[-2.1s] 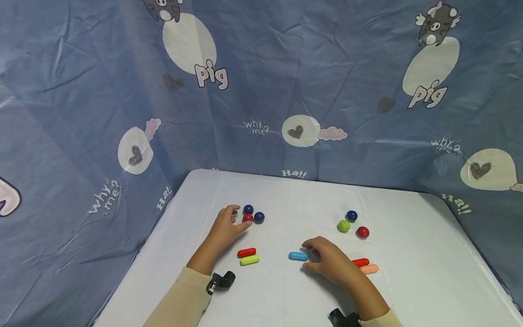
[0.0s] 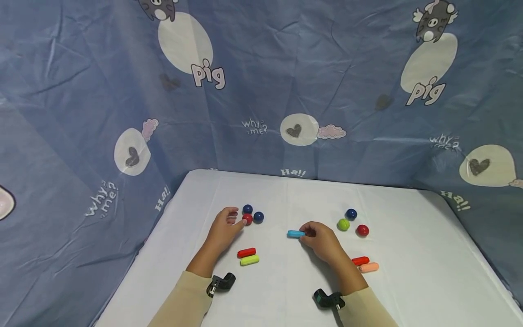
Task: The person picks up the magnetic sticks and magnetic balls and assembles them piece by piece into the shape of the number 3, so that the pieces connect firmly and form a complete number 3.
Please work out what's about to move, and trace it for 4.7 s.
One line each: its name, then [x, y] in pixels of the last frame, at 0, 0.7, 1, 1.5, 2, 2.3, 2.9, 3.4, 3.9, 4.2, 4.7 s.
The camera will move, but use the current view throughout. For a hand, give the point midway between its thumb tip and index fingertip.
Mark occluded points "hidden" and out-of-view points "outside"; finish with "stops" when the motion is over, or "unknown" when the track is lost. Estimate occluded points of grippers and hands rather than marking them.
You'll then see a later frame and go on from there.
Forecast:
red magnetic ball: [248, 220] [247, 218] [247, 219] [248, 219] [245, 222] [249, 226] [259, 233] [268, 236] [274, 236] [275, 236] [278, 235]
left hand: [237, 214] [242, 217] [243, 218] [242, 220] [240, 221] [244, 225] [253, 233] [263, 235] [268, 236] [270, 236] [273, 235]

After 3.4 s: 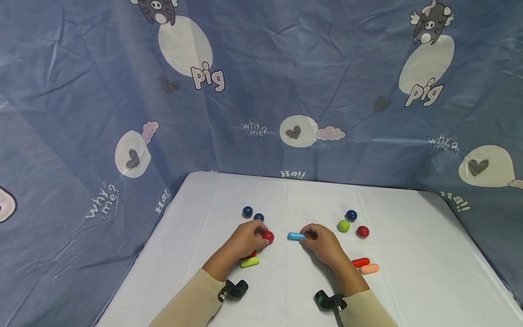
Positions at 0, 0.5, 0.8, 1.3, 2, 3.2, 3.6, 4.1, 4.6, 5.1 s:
red magnetic ball: [268, 237] [274, 237] [275, 237] [278, 237] stops
left hand: [263, 237] [268, 238] [270, 237] [273, 237] stops
right hand: [295, 238] [295, 238] [295, 238] [294, 238] [293, 239] [298, 236] [313, 227] [336, 222] stops

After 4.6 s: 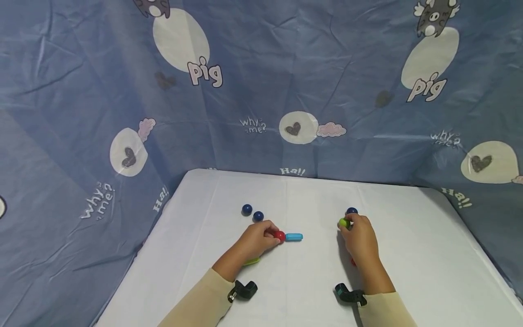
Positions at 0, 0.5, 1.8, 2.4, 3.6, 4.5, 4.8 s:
green magnetic ball: [343, 223] [341, 224] [309, 238] stops
right hand: [338, 223] [337, 223] [304, 237] [302, 240] [349, 242] [368, 261] [369, 267]

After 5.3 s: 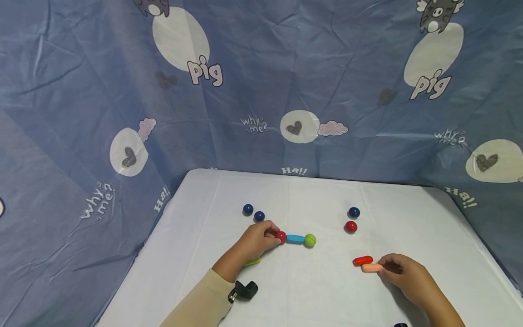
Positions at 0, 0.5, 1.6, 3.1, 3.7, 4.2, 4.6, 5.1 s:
peach magnetic stick: [373, 268] [376, 268] [339, 237] [311, 227] stops
left hand: [275, 237] [275, 237] [275, 237] [275, 238] [275, 239] [275, 239] [275, 238] [292, 232]
right hand: [373, 269] [375, 267] [339, 235] [306, 223] [305, 223] [307, 224] [323, 219] [351, 219]

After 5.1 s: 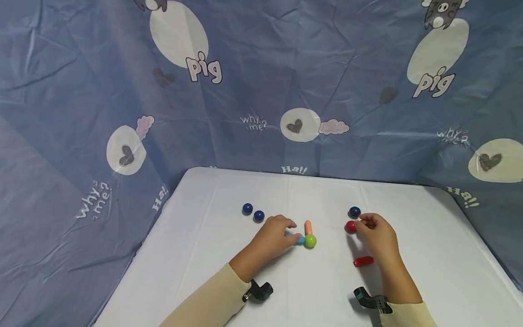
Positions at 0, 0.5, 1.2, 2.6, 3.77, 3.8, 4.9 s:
red magnetic ball: [351, 227] [351, 227] [352, 226] [320, 213] [310, 215] stops
left hand: [292, 232] [304, 239] [304, 242] stops
right hand: [352, 219] [349, 222] [347, 225] [315, 212] [306, 213] [306, 213] [333, 227]

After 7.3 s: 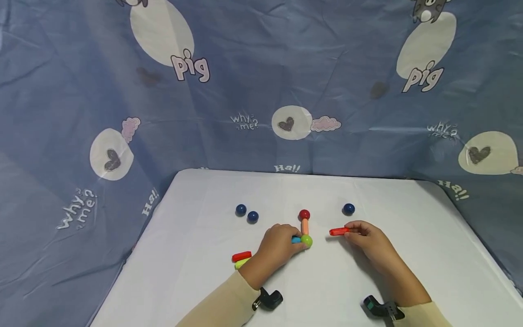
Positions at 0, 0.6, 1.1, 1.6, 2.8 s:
red magnetic stick: [340, 232] [320, 207] [317, 203] [312, 205] [307, 204]
right hand: [339, 231] [319, 207] [317, 200] [311, 198] [303, 200]

